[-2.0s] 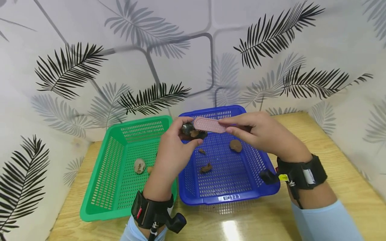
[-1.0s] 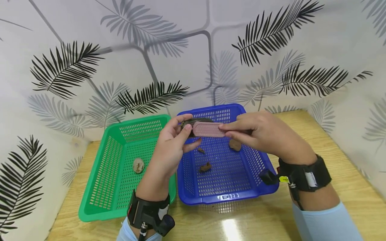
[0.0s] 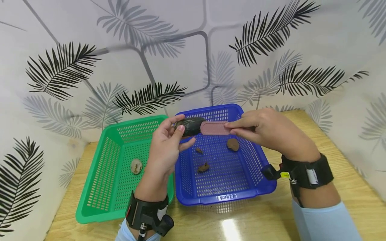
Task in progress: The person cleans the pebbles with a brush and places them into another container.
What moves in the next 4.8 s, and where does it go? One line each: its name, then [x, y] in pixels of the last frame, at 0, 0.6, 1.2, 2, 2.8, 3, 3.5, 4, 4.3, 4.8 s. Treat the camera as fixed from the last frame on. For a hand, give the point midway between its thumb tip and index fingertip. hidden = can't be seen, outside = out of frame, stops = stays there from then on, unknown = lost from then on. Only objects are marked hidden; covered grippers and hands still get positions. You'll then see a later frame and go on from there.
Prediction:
pink brush: [220, 128] [220, 121] [223, 122] [220, 119] [216, 120] [214, 122] [213, 123] [210, 124] [210, 123] [212, 121]
large dark oval pebble: [191, 126] [188, 127] [190, 132] [191, 131] [187, 128] [187, 127] [186, 126] [191, 131] [193, 136] [189, 132]
left hand: [185, 121] [187, 123] [188, 123] [189, 123] [181, 120] [182, 120] [181, 119] [196, 123] [201, 130] [195, 119]
right hand: [228, 130] [228, 125] [229, 125] [226, 124] [223, 124] [221, 126] stops

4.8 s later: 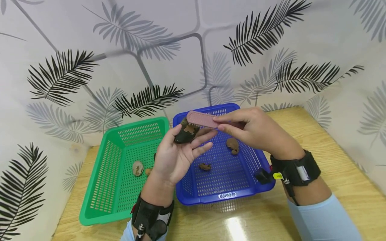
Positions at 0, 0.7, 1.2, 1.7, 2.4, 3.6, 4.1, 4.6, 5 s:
pink brush: [209, 120] [212, 123] [205, 127] [207, 126] [209, 124] [213, 127] [205, 128] [212, 129] [215, 128]
left hand: [192, 119] [196, 126] [200, 129] [194, 121] [197, 125] [187, 122] [189, 123] stops
right hand: [216, 125] [220, 127] [214, 131] [216, 130] [217, 129] [220, 130] [214, 132] [220, 132] [223, 130]

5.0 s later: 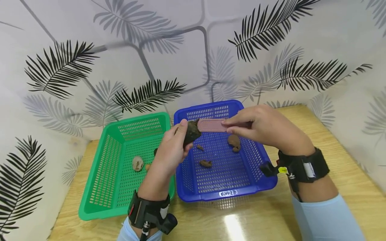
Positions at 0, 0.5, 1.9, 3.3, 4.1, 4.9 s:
pink brush: [217, 125] [216, 119] [210, 124] [222, 111] [216, 116] [217, 109]
large dark oval pebble: [192, 132] [191, 130] [185, 128] [194, 126] stops
left hand: [191, 123] [189, 123] [182, 117] [193, 124] stops
right hand: [225, 128] [224, 123] [219, 128] [228, 116] [223, 118] [224, 114]

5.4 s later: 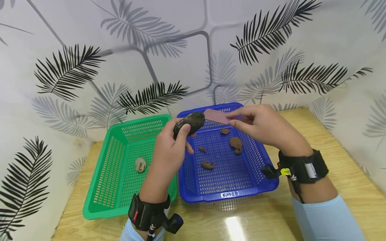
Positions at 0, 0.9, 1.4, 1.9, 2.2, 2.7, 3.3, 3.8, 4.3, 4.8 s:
pink brush: [222, 118] [222, 118] [225, 115] [227, 118] [227, 119] [227, 119] [234, 111] [239, 107] stops
large dark oval pebble: [190, 124] [186, 126] [153, 127] [142, 137] [142, 144] [146, 151] stops
left hand: [190, 121] [184, 120] [155, 121] [145, 130] [145, 136] [148, 144] [204, 125] [231, 138] [234, 146] [227, 148]
right hand: [227, 121] [229, 122] [230, 119] [232, 124] [232, 123] [233, 123] [238, 116] [242, 111] stops

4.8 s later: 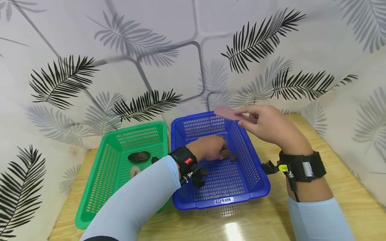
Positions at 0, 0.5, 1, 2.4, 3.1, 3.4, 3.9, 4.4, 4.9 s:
pink brush: [230, 114] [229, 114] [220, 118] [199, 124] [200, 127] [202, 128] [204, 131] [208, 131] [206, 122]
round brown pebble: [225, 153] [210, 139] [192, 138] [185, 132] stops
left hand: [222, 153] [209, 138] [194, 136] [186, 127] stops
right hand: [235, 119] [232, 119] [224, 124] [205, 128] [207, 131] [208, 133] [211, 134] [215, 136] [212, 127]

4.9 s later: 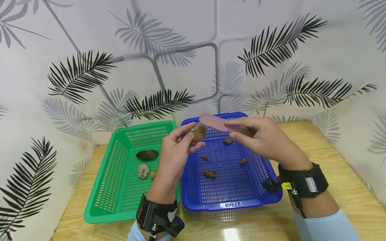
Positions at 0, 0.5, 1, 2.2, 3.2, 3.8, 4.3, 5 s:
pink brush: [220, 124] [213, 127] [213, 127] [212, 130] [218, 127] [218, 135] [223, 130] [219, 138]
left hand: [195, 128] [196, 128] [196, 128] [196, 128] [199, 129] [200, 133] [201, 133] [202, 139]
right hand: [226, 130] [219, 132] [219, 133] [219, 135] [226, 134] [227, 140] [230, 136] [227, 142]

